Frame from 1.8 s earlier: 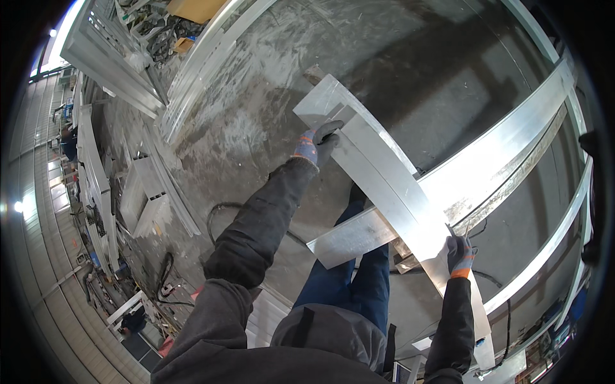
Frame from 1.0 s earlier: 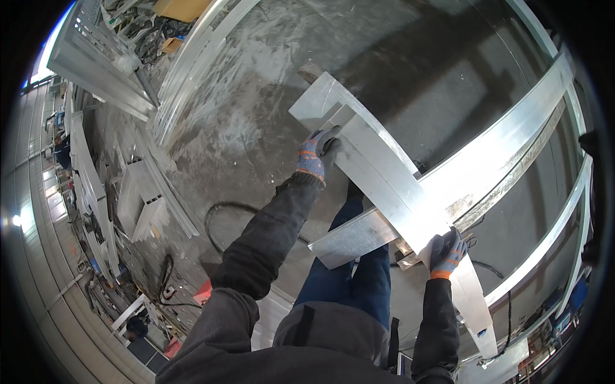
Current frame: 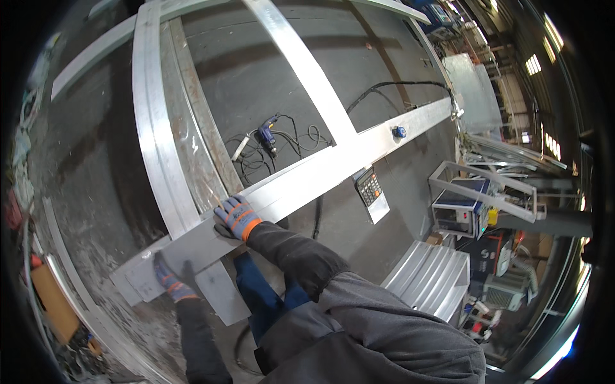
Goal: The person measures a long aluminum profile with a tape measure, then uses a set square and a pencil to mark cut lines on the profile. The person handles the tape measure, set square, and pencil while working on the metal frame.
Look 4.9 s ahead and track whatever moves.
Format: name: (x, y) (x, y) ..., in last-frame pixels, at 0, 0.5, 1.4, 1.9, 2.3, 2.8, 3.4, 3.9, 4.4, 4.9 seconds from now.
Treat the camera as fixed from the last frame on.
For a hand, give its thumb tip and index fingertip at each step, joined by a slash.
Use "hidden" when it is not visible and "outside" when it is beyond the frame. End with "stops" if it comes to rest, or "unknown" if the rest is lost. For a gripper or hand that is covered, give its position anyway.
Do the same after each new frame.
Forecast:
black calculator: (368, 187) (368, 187) (342, 178) (416, 205) (459, 209) (491, 223) (495, 229) (496, 215) stops
long two-chamber aluminum profile: (269, 204) (237, 171) stops
left hand: (185, 259)/(158, 251) (288, 241)/(277, 228) (312, 162)/(310, 159) (395, 195)/(392, 191) (447, 199)/(445, 199) (486, 211)/(484, 213) (495, 220)/(494, 219) (481, 210)/(480, 208) (477, 203)/(475, 202) (474, 203)/(472, 202)
right hand: (221, 224)/(219, 210) (343, 249)/(343, 238) (476, 303)/(474, 303) unknown

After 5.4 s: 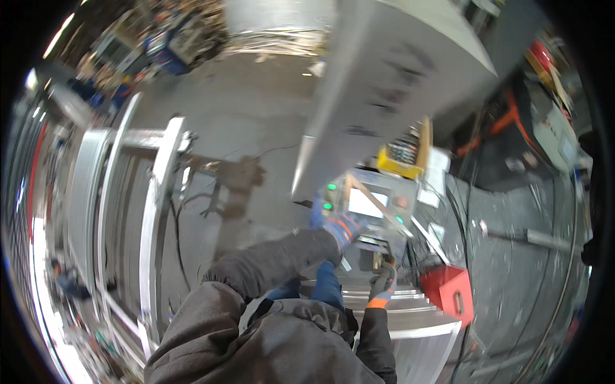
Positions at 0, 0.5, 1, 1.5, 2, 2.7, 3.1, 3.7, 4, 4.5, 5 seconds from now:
metal triangular set square: (370, 209) (204, 328) outside outside outside outside outside outside outside outside outside
left hand: (349, 235)/(360, 224) (233, 318)/(227, 311) (217, 383)/(213, 382) outside outside outside outside outside outside outside outside
right hand: (386, 269)/(382, 265) (271, 278)/(275, 280) (208, 381)/(205, 382) (181, 371)/(181, 372) outside outside outside (152, 379)/(151, 379) (154, 379)/(154, 379) (154, 379)/(154, 379) (150, 382)/(150, 383)

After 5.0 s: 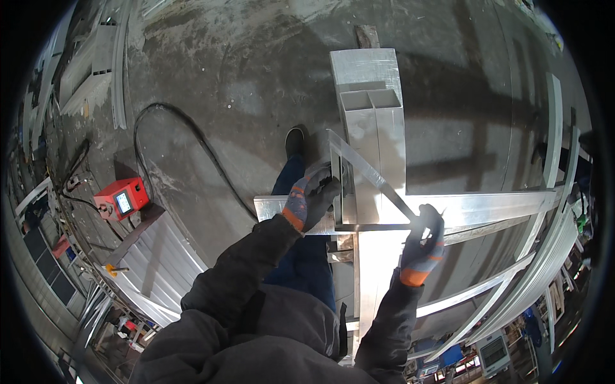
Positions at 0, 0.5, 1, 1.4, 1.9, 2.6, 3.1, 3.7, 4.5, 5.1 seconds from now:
metal triangular set square: (363, 192) (376, 225) (380, 201) (382, 197) (384, 178) (380, 176) (380, 177) (383, 178) (377, 174) (375, 174)
left hand: (340, 188)/(341, 177) (351, 261)/(363, 246) (349, 229)/(356, 215) (358, 186)/(351, 178) (352, 170)/(347, 167) (344, 165)/(341, 160) (347, 167)/(343, 163) (340, 154)/(352, 157) (336, 152)/(350, 157) (344, 165)/(341, 166)
right hand: (423, 220)/(428, 207) (441, 211)/(445, 195) (433, 201)/(441, 191) (435, 212)/(432, 194) (423, 199)/(423, 183) (412, 192)/(410, 180) (406, 188)/(410, 181) (405, 186)/(409, 180) (398, 187)/(405, 180) (397, 187)/(404, 180)

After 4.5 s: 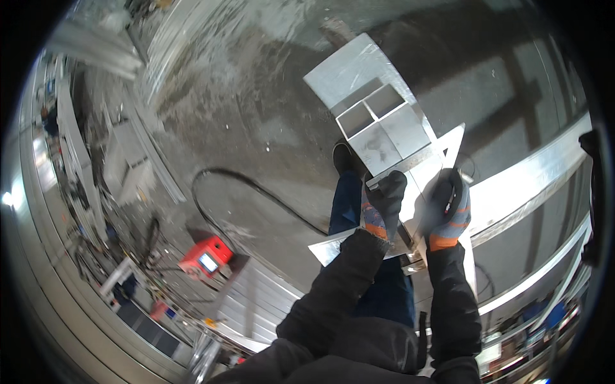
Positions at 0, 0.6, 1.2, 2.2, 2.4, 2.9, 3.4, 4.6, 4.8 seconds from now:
metal triangular set square: (419, 178) (415, 181) (402, 151) stops
pencil: (449, 205) (444, 205) (437, 184) hidden hidden (446, 153) (445, 153) (440, 173) (440, 173)
left hand: (370, 168)/(384, 170) (379, 185)/(378, 184) (366, 152)/(363, 146) (365, 156)/(368, 150) (366, 156)/(369, 154) (367, 155)/(369, 152) (368, 155)/(369, 151) (374, 161)/(373, 156) (364, 167)/(365, 158)
right hand: (445, 185)/(451, 173) (444, 186)/(450, 174) (431, 166)/(441, 152) (437, 160)/(439, 146) (438, 160)/(439, 147) (438, 162)/(437, 148) (437, 162)/(439, 148) (427, 158)/(436, 147) (427, 158)/(436, 147)

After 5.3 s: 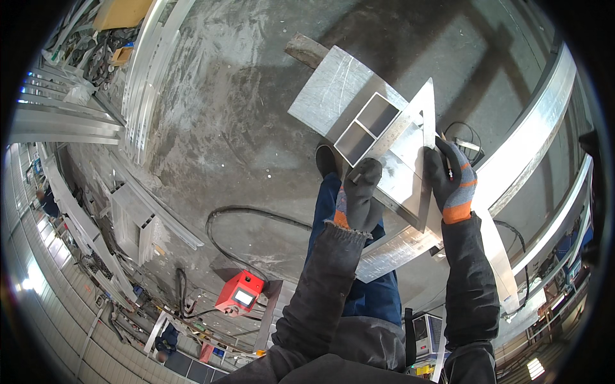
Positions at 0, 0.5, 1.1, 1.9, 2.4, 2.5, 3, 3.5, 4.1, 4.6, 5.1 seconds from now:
metal triangular set square: (407, 156) (402, 159) (424, 182) (429, 183) (429, 184) (430, 182) (431, 182) (446, 155) (449, 149) (430, 182) (411, 206)
pencil: (447, 165) (455, 174) (463, 183) (466, 187) (465, 184) (466, 183) (473, 176) (417, 175) (423, 166) (508, 129) (438, 190)
left hand: (372, 187)/(370, 173) (358, 181)/(350, 171) (390, 205)/(386, 205) (394, 207)/(391, 201) (401, 204)/(395, 193) (406, 200)/(398, 189) (412, 183)/(404, 180) (420, 182)/(414, 179) (415, 186)/(413, 178) (412, 187)/(406, 180) (401, 253)/(401, 232)
right hand: (430, 155)/(436, 140) (428, 154)/(431, 138) (449, 168)/(453, 156) (451, 170)/(455, 160) (450, 169)/(454, 160) (451, 169)/(454, 161) (459, 169)/(466, 155) (402, 184)/(404, 174) (410, 175)/(412, 168) (496, 127)/(496, 118) (466, 264)/(465, 248)

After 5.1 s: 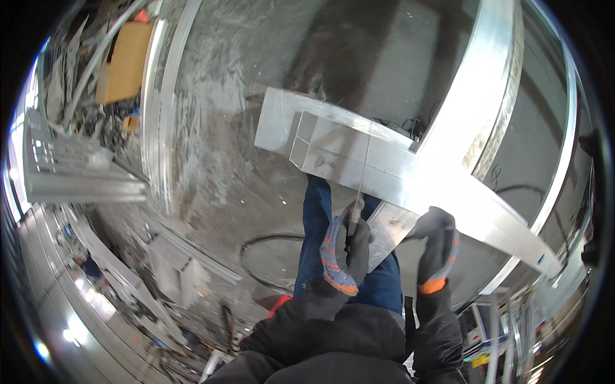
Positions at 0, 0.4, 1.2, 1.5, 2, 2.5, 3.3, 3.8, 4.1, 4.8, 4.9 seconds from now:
metal triangular set square: (361, 187) (347, 157) (356, 157) (355, 156) (357, 157) (360, 158) (360, 158) (357, 154) (356, 153) (383, 164) (384, 165)
pencil: (382, 167) (360, 212) (364, 202) (364, 201) (384, 224) (404, 173) (378, 218) (356, 228) (359, 218) (372, 220) (373, 220)
left hand: (362, 229)/(360, 212) (321, 196)/(350, 183) (308, 155)/(343, 135) (309, 156)/(343, 137) (309, 157)/(340, 138) (315, 155)/(346, 140) (317, 157)/(349, 139) (313, 155)/(345, 136) (312, 155)/(347, 135) (338, 172)/(373, 149) (342, 168)/(375, 150)
right hand: (437, 227)/(430, 211) (359, 211)/(346, 202) (358, 196)/(345, 199) (356, 196)/(343, 199) (375, 218)/(368, 214) (407, 170)/(406, 160) (378, 211)/(384, 200) (368, 220)/(355, 222) (362, 209)/(350, 210) (385, 204)/(372, 203) (386, 205)/(373, 203)

